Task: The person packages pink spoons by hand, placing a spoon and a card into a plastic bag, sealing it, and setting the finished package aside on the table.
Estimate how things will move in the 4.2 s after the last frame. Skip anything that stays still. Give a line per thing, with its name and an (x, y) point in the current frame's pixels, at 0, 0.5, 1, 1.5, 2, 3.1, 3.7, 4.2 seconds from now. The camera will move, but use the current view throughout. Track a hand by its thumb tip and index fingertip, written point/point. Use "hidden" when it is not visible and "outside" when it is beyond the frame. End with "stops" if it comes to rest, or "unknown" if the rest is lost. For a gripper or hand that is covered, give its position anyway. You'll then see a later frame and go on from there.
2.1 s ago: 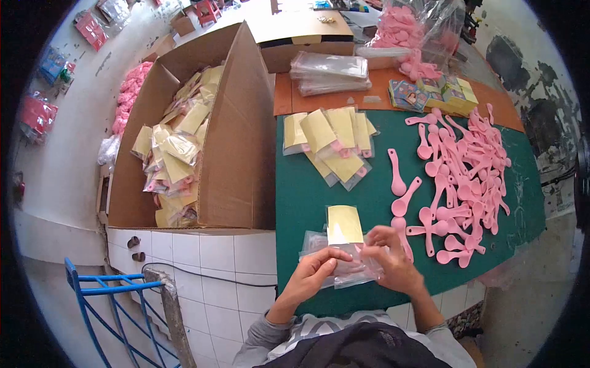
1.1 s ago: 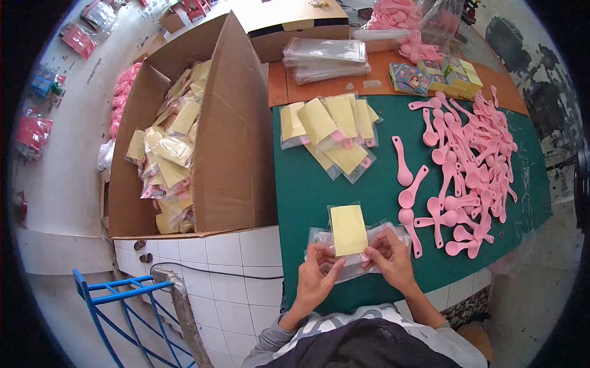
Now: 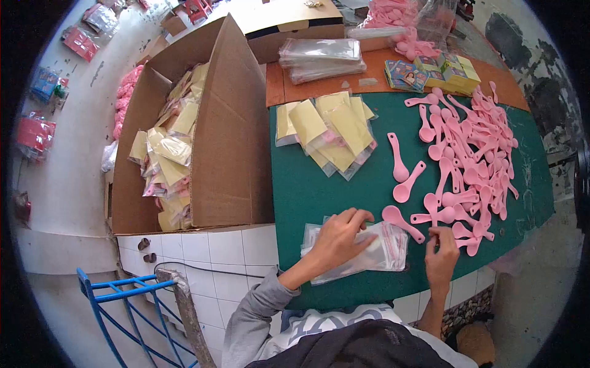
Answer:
pink plastic spoon: (402, 224) (399, 223) (390, 214) (387, 204) (385, 222) (370, 238) (344, 221) (330, 219)
clear plastic bag: (360, 237) (360, 230) (351, 223) (352, 223) (349, 230) (366, 235) (353, 222) (345, 205)
left hand: (371, 236)/(367, 223) (363, 228)/(358, 221) (357, 231)/(355, 214) (355, 230)/(350, 225) (357, 235)/(350, 224) (368, 223)/(374, 206) (325, 204)/(338, 210) (321, 197)/(336, 197)
right hand: (432, 241)/(433, 230) (418, 236)/(423, 224) (419, 222)/(416, 209) (412, 208)/(411, 199) (418, 216)/(415, 216) (394, 221)/(397, 219) (414, 75)/(420, 75) (421, 74)/(423, 70)

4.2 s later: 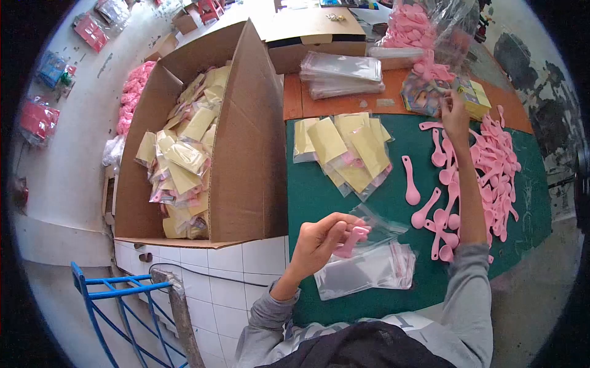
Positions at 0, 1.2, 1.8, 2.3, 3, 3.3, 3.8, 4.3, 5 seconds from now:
pink plastic spoon: (350, 242) (367, 253) (383, 271) (376, 262) (367, 255) hidden hidden hidden hidden
clear plastic bag: (367, 230) (380, 250) (391, 264) (379, 257) (363, 240) stops
picture card with yellow back: (426, 94) (415, 245) (403, 263) (382, 253) (364, 233) stops
left hand: (345, 222)/(358, 221) (371, 240)/(376, 237) (385, 258)/(389, 217) (360, 262)/(359, 228) (344, 286)/(338, 257) (340, 285)/(333, 253) (344, 293)/(347, 258) (351, 271)/(345, 241) (350, 271)/(362, 268)
right hand: (440, 101)/(442, 97) (437, 224)/(436, 220) (397, 258)/(402, 248) (399, 263)/(407, 259) (363, 298)/(364, 281) (345, 286)/(348, 274) (350, 290)/(355, 278) (359, 298)/(363, 289) (416, 258)/(423, 235)

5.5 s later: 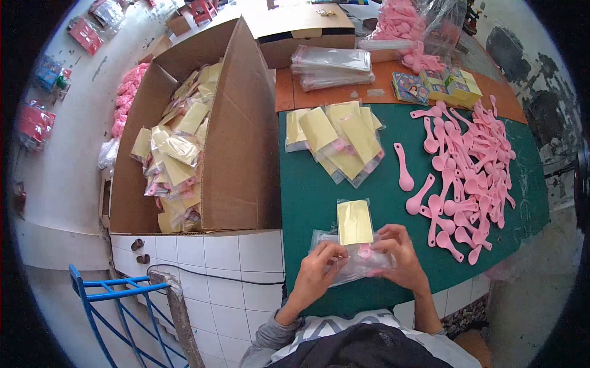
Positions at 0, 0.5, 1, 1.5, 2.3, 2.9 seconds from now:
clear plastic bag: (355, 229) (352, 231) (348, 231) (346, 232) (347, 224) (370, 124)
picture card with yellow back: (355, 223) (352, 226) (347, 227) (345, 229) (348, 222) (372, 123)
left hand: (343, 262)/(344, 254) (345, 266)/(342, 260) (341, 258)/(334, 254) (336, 263)/(334, 257) (344, 254)/(340, 240) (383, 212)/(378, 196)
right hand: (369, 266)/(376, 255) (370, 255)/(372, 256) (371, 252)/(373, 253) (366, 257)/(364, 239) (370, 261)/(356, 244) (430, 235)/(440, 224)

